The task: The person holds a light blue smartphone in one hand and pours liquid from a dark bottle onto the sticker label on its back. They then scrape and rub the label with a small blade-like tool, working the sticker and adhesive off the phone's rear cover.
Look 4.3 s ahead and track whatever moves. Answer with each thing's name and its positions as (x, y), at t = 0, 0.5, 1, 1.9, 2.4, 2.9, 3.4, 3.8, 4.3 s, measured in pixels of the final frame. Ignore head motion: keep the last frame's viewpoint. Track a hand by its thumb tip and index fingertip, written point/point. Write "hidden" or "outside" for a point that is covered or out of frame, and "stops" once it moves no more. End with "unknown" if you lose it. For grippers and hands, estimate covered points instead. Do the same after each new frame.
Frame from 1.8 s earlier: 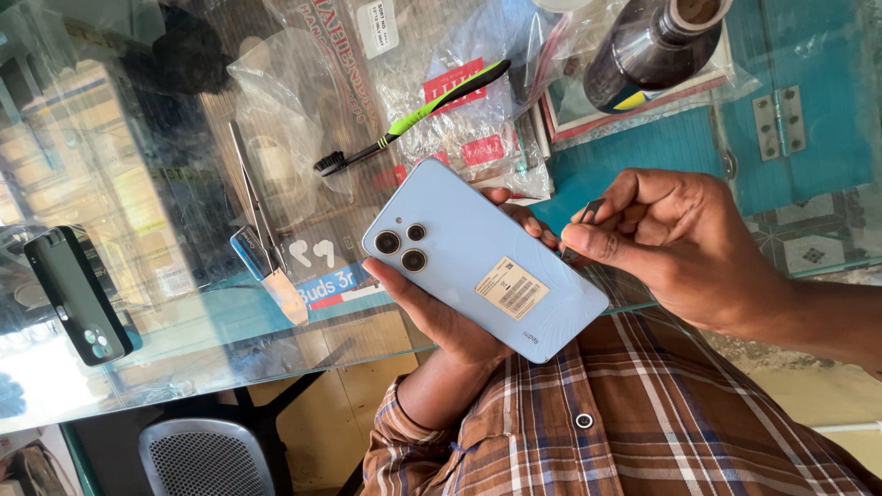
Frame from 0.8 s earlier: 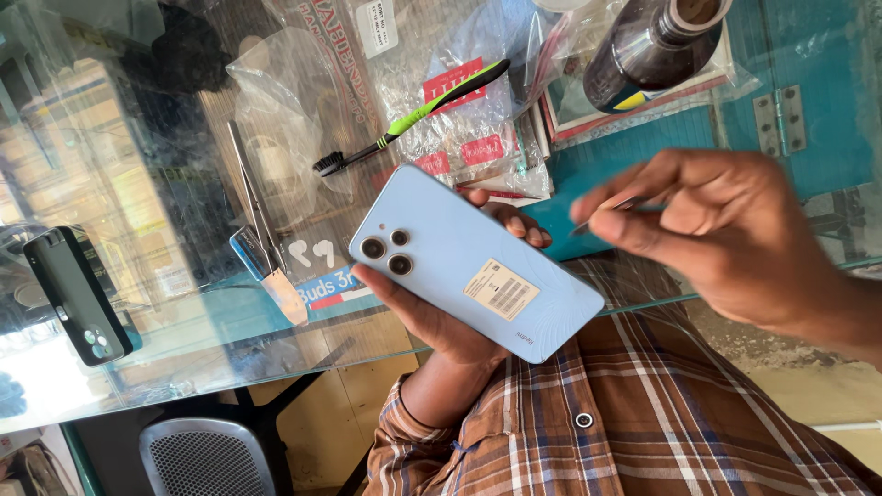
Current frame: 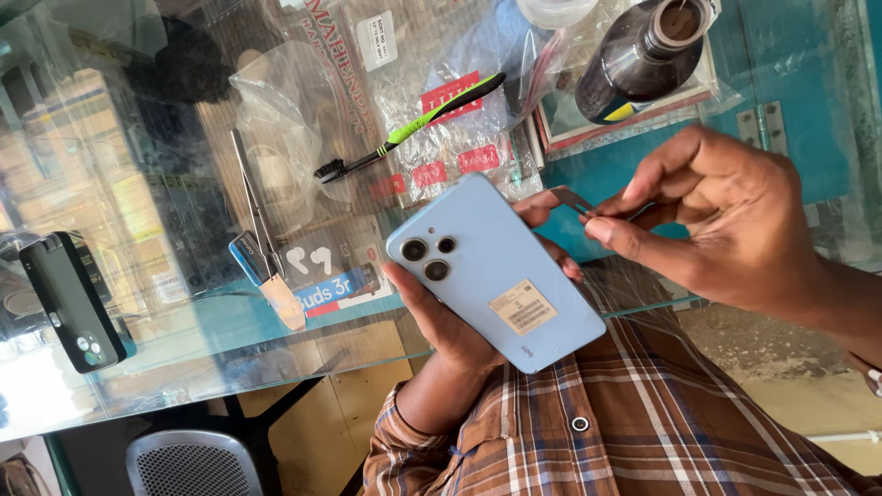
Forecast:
light blue smartphone: (495, 273) (498, 275) (478, 283) (475, 308) (479, 306) (485, 301) (481, 299) (489, 274) (489, 271)
small metal blade: (579, 205) (573, 195) (617, 191) (609, 296) (603, 293) (608, 285) (593, 278) (589, 247) (591, 248)
dark brown bottle: (639, 63) (639, 63) (639, 63) (639, 63) (639, 63) (639, 63) (639, 63) (639, 63) (676, 69)
left hand: (374, 267)/(496, 181) (372, 284)/(493, 196) (354, 302)/(452, 214) (340, 324)/(475, 260) (346, 322)/(487, 258) (357, 316)/(503, 259) (354, 314)/(497, 259) (368, 266)/(487, 206) (365, 241)/(477, 180)
right hand: (612, 231)/(627, 195) (581, 218)/(577, 165) (640, 205)/(639, 192) (609, 305)/(613, 282) (605, 298)/(609, 292) (607, 305)/(620, 294) (592, 296)/(613, 285) (756, 148)/(769, 74) (652, 142)/(716, 29)

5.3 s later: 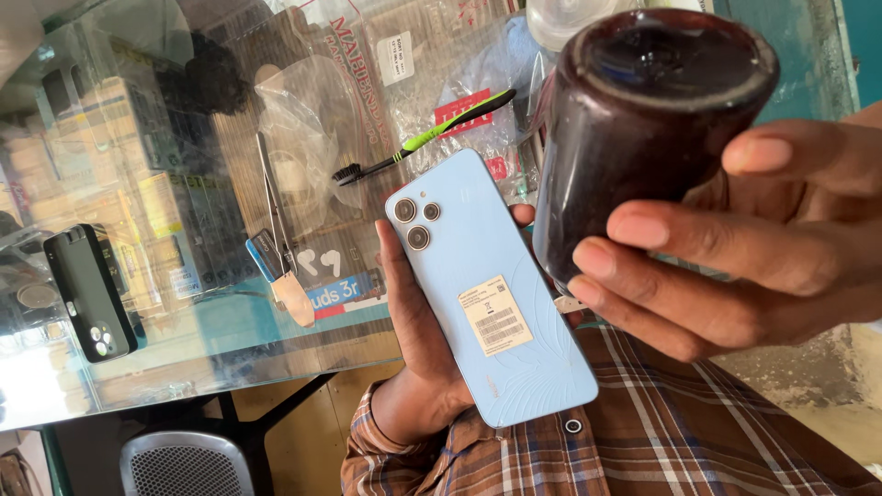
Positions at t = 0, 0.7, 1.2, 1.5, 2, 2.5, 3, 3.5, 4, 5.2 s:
light blue smartphone: (491, 288) (491, 286) (489, 287) (485, 286) (472, 276) (501, 270) (505, 298) (508, 316) stops
small metal blade: (569, 303) (572, 300) (574, 297) (575, 296) (562, 252) (612, 251) (616, 288) (614, 315) (603, 305) (594, 299)
dark brown bottle: (641, 145) (616, 172) (607, 167) (651, 111) (684, 78) (674, 85) stops
left hand: (371, 225)/(508, 191) (377, 224)/(509, 199) (376, 229)/(488, 193) (366, 229)/(497, 208) (350, 253)/(484, 216) (381, 256)/(499, 193) (374, 279)/(502, 248) (382, 287)/(511, 274) (380, 288)/(510, 276) (373, 286)/(507, 275)
right hand: (616, 208)/(590, 286) (601, 210)/(582, 298) (597, 200)/(573, 294) (630, 166)/(608, 240) (667, 146)/(747, 49) (626, 290)/(600, 247) (614, 308)/(602, 290) (608, 337)/(597, 320) (601, 326)/(595, 313) (590, 319)/(585, 304)

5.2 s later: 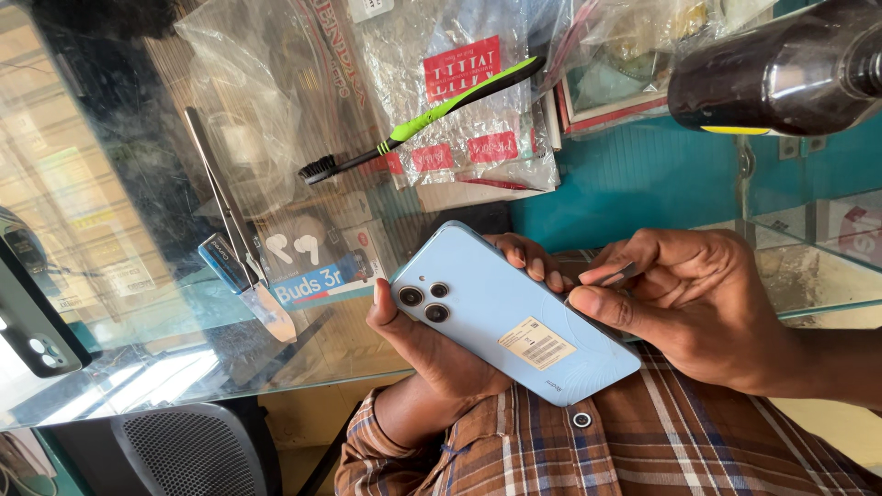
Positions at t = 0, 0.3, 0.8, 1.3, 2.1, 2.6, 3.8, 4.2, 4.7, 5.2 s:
light blue smartphone: (513, 314) (508, 308) (489, 271) (497, 260) (503, 260) (502, 256) (522, 281) (521, 318) stops
small metal blade: (604, 282) (593, 267) (523, 202) (540, 177) (551, 185) (547, 182) (589, 222) (615, 281) (621, 278) (609, 270)
dark brown bottle: (774, 74) (774, 74) (774, 74) (759, 79) (731, 106) (722, 136) (783, 11) (768, 59) stops
left hand: (359, 282)/(512, 266) (356, 278)/(505, 255) (328, 232)/(448, 179) (326, 235)/(444, 163) (336, 248)/(434, 160) (334, 244)/(437, 159) (372, 235)/(497, 192) (387, 264)/(529, 251) (392, 262)/(532, 252) (388, 261)/(528, 242)
right hand: (597, 303)/(594, 288) (582, 291)/(582, 276) (718, 101)/outside (733, 70)/(745, 62) (653, 146)/(622, 149) (640, 183)/(597, 182) (719, 90)/outside (615, 310)/(594, 272) (619, 299)/(609, 284) (606, 291)/(603, 276)

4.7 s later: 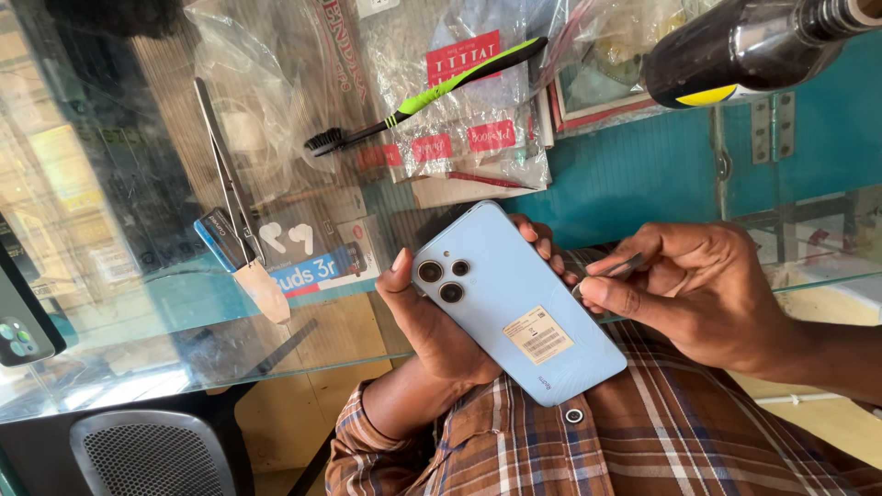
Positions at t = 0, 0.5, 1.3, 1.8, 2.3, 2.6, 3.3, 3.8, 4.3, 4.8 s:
small metal blade: (611, 274) (599, 265) (596, 265) (594, 263) (594, 265) (597, 263) (591, 260) (587, 256) (590, 265) (583, 259)
right hand: (608, 295)/(599, 280) (596, 286)/(593, 272) (597, 284)/(594, 272) (601, 281)/(595, 267) (597, 281)/(606, 274) (595, 279)/(612, 272) (590, 278)/(602, 273) (583, 275)/(595, 270) (590, 280)/(596, 271) (579, 278)/(582, 267)

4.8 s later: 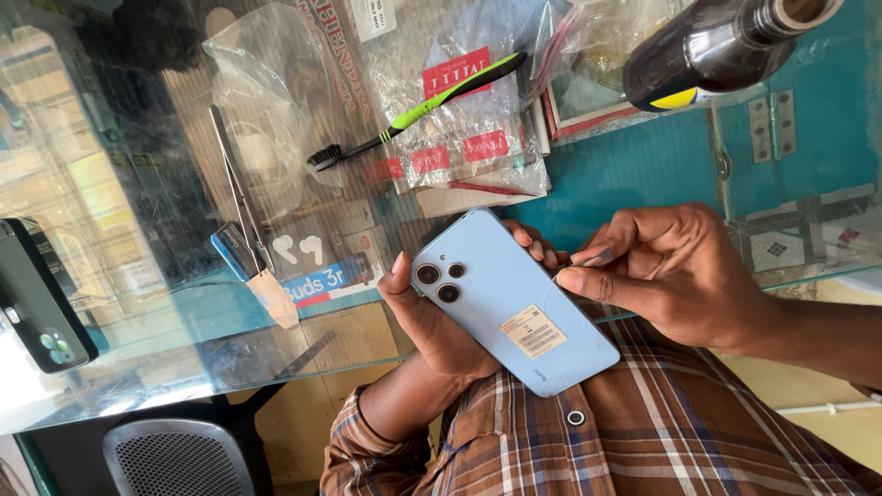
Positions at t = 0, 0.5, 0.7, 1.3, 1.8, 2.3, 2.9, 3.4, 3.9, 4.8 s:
light blue smartphone: (514, 302) (495, 292) (487, 271) (506, 253) (512, 254) (511, 249) (507, 253) (526, 296) (524, 310) (526, 311)
small metal blade: (586, 263) (530, 231) (511, 200) (528, 163) (534, 167) (535, 164) (529, 167) (582, 233) (598, 259) (598, 261)
dark brown bottle: (717, 50) (717, 50) (717, 50) (714, 63) (688, 97) (682, 115) (697, 114) outside (759, 29) (759, 29)
left hand: (387, 252)/(517, 240) (355, 242)/(467, 208) (339, 235)/(443, 178) (353, 234)/(445, 160) (361, 234)/(457, 159) (360, 236)/(447, 152) (360, 239)/(448, 158) (397, 233)/(501, 190) (421, 226)/(526, 221) (419, 233)/(528, 226)
right hand: (582, 282)/(585, 271) (697, 215)/(702, 156) (708, 117)/outside (692, 102)/(667, 106) (647, 180)/(618, 171) (633, 199)/(603, 184) (660, 173)/(623, 183) (729, 49)/outside (607, 275)/(587, 254) (599, 276)/(601, 273)

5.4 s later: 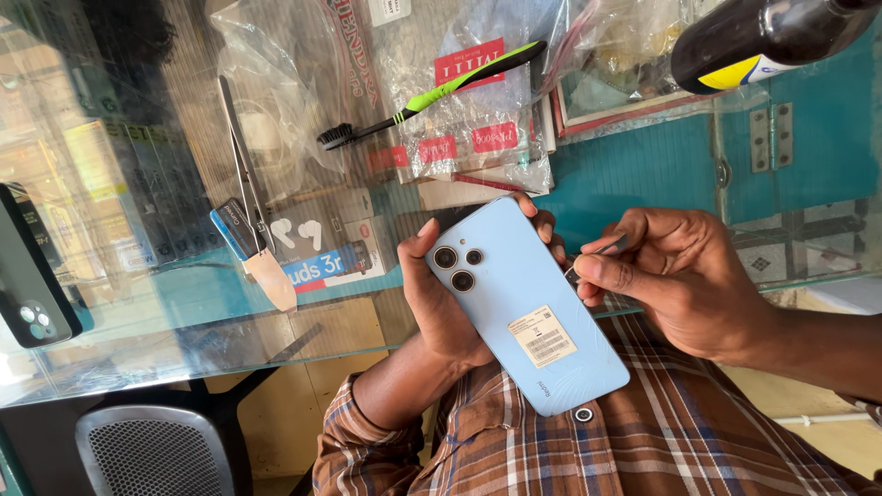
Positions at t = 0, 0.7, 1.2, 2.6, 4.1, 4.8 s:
light blue smartphone: (528, 306) (528, 305) (524, 304) (528, 267) (524, 264) (519, 266)
small metal blade: (595, 256) (592, 251) (587, 246) (549, 171) (539, 173) (533, 171)
dark brown bottle: (768, 39) (768, 39) (768, 39) (734, 89) (727, 133) (744, 107)
left hand: (419, 223)/(526, 219) (419, 224)/(526, 220) (412, 226)/(521, 221) (381, 219)/(474, 150) (374, 227)/(465, 154) (369, 226)/(460, 160)
right hand: (597, 270)/(599, 264) (593, 266)/(595, 261) (582, 263)/(590, 261) (717, 139)/(686, 143) (667, 208)/(639, 198) (750, 129)/(717, 131)

